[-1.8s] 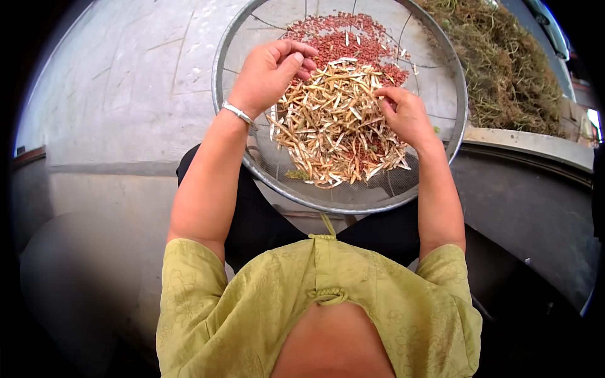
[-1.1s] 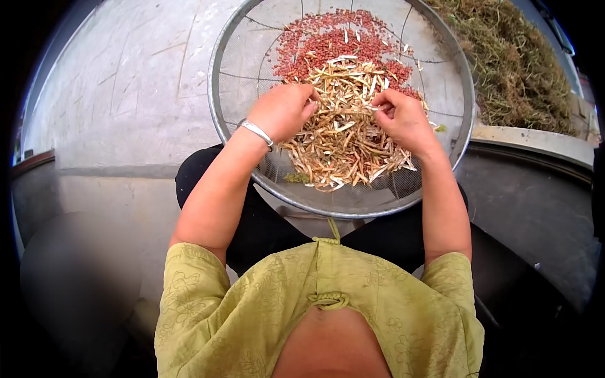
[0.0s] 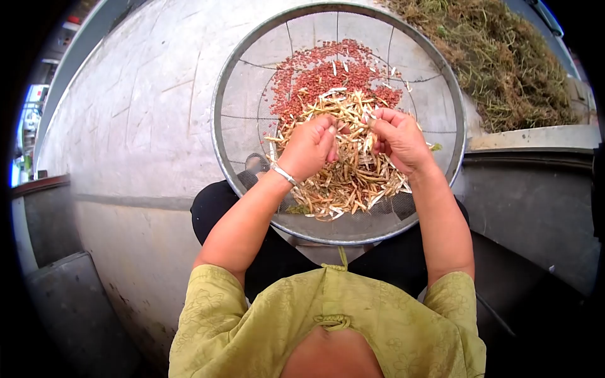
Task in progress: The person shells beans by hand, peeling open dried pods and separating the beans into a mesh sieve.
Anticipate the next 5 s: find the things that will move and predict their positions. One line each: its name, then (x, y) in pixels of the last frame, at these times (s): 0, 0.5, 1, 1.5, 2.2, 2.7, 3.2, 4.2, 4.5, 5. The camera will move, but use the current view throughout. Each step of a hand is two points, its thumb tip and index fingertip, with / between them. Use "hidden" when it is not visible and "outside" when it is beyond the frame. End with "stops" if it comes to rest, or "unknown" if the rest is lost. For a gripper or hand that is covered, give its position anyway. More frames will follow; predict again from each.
dried bean pod: (367, 117) (348, 133) (337, 133) (337, 135) (344, 130) (336, 128) (340, 128) (337, 133) hidden hidden
bunch of dried bean husks: hidden hidden hidden hidden hidden hidden hidden hidden (315, 120) (297, 108)
left hand: (335, 129)/(345, 131) (338, 123)/(341, 119) (334, 123)/(336, 123) (333, 125)/(332, 123) (339, 125)/(339, 127) (338, 127)/(333, 131) (336, 130)/(330, 131) (339, 123)/(350, 122) (332, 113)/(347, 121) (307, 110)/(319, 109)
right hand: (370, 121)/(369, 122) (355, 129)/(356, 132) (340, 138)/(339, 145) (342, 137)/(342, 145) (343, 128)/(340, 135) (340, 130)/(344, 137) (346, 129)/(348, 135) (339, 141)/(339, 137) (347, 141)/(339, 137) (372, 168)/(375, 167)

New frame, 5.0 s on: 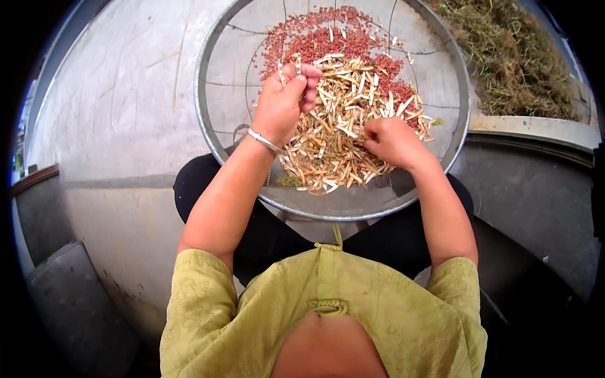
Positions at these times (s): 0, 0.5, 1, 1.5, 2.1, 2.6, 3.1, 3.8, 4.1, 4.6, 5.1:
dried bean pod: hidden (360, 106) (351, 96) (337, 97) hidden hidden hidden hidden hidden hidden hidden
bunch of dried bean husks: (290, 71) (332, 88) (324, 85) (315, 75) (263, 58) (320, 83) (323, 83) (356, 101) (361, 106) (358, 97) (320, 95)
left hand: (302, 73)/(315, 73) (357, 95)/(355, 91) (347, 87)/(346, 88) (326, 77)/(330, 84) (277, 56)/(288, 60) (333, 86)/(334, 86) (341, 89)/(339, 90) (359, 106)/(357, 102) (360, 121)/(354, 104) (333, 84)/(352, 92) (305, 75)/(327, 69)
right hand: (371, 140)/(374, 138) (359, 105)/(353, 110) (357, 96)/(351, 106) (351, 109)/(339, 107) (334, 142)/(329, 133) (370, 81)/(360, 78) (353, 92)/(343, 100) (376, 81)/(356, 80) (377, 84)/(353, 85) (390, 69)/(362, 66) (371, 80)/(368, 72)

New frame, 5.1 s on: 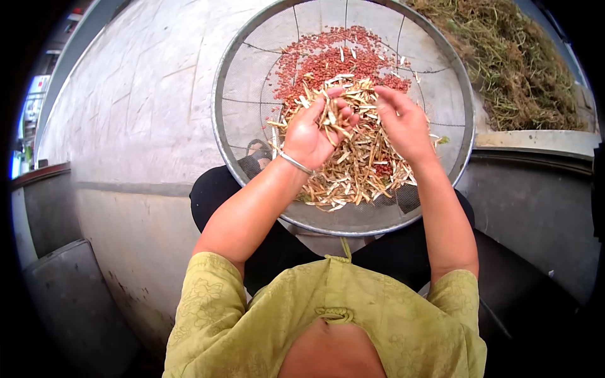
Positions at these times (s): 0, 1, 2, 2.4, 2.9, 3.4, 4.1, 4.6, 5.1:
bunch of dried bean husks: (331, 115) (306, 95) (334, 108) (339, 118) (343, 122) (340, 125) (241, 77) (282, 88) (337, 102)
left hand: (317, 95)/(337, 90) (323, 92)/(333, 94) (352, 110)/(355, 93) (360, 128)/(360, 110) (357, 134)/(351, 117) (358, 133)/(355, 125) (252, 64)/(265, 79) (295, 77)/(314, 88) (355, 110)/(355, 104)
right hand: (378, 101)/(375, 93) (381, 107)/(371, 101) (353, 128)/(347, 114) (364, 126)/(359, 112) (358, 132)/(359, 123) (356, 131)/(356, 120) (340, 173)/(329, 162) (377, 106)/(377, 99) (356, 104)/(355, 96)

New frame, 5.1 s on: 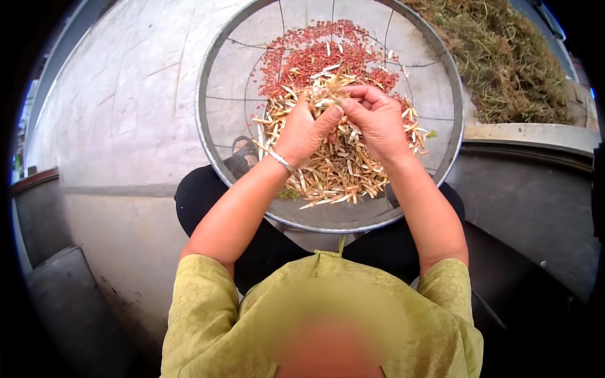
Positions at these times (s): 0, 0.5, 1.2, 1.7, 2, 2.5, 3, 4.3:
bunch of dried bean husks: (324, 98) (323, 115) (320, 120) (325, 113) (321, 118) (382, 118) (447, 125) (433, 222)
left hand: (343, 107)/(342, 100) (318, 93)/(332, 95) (316, 98)/(329, 93) (330, 107)/(322, 97) (321, 96)/(326, 81) (319, 104)/(344, 105) (331, 115)/(355, 88) (333, 121)/(335, 107)
right hand: (343, 99)/(342, 92) (358, 104)/(352, 93) (368, 108)/(360, 107) (327, 113)/(341, 79) (312, 125)/(324, 92) (320, 122)/(316, 101) (457, 102)/(440, 85) (425, 222)/(435, 218)

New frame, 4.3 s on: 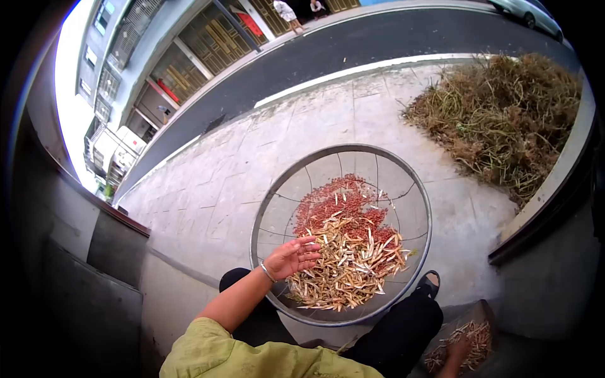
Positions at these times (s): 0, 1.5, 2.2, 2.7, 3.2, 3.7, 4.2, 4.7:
small bunch of dried bean pods: hidden hidden (302, 247) (314, 233) (307, 235) (302, 237) (308, 240) (306, 243)
left hand: (299, 243)/(313, 238) (283, 237)/(291, 233) (270, 222)/(277, 217) (297, 235)/(303, 230) (304, 232)/(316, 229) (298, 234)/(307, 232) (308, 238)/(310, 239) (306, 241)/(308, 243)
right hand: (451, 343)/(464, 338) (505, 278)/(510, 268) (305, 259)/(303, 250) (314, 237)/(317, 235) (306, 241)/(304, 239) (319, 230)/(316, 233) (310, 239)/(310, 252) (306, 245)/(310, 249)

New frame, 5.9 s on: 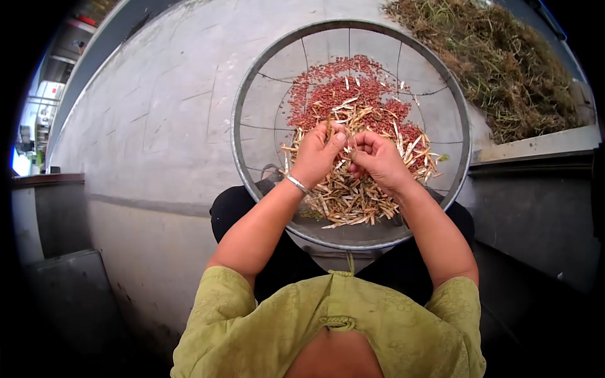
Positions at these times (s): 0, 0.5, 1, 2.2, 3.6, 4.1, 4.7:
small bunch of dried bean pods: (338, 137) (333, 130) (354, 136) (349, 150) (341, 149) (341, 147) (327, 138)
left hand: (341, 135)/(342, 138) (337, 127)/(350, 124) (353, 143)/(361, 148) (331, 126)/(359, 133) (324, 122)/(351, 129) (322, 121)/(350, 127) (302, 112)/(332, 106)
right hand: (349, 151)/(351, 148) (374, 130)/(369, 132) (364, 132)/(362, 126) (348, 145)/(347, 136) (385, 115)/(374, 122) (385, 119)/(379, 131) (358, 131)/(355, 137)

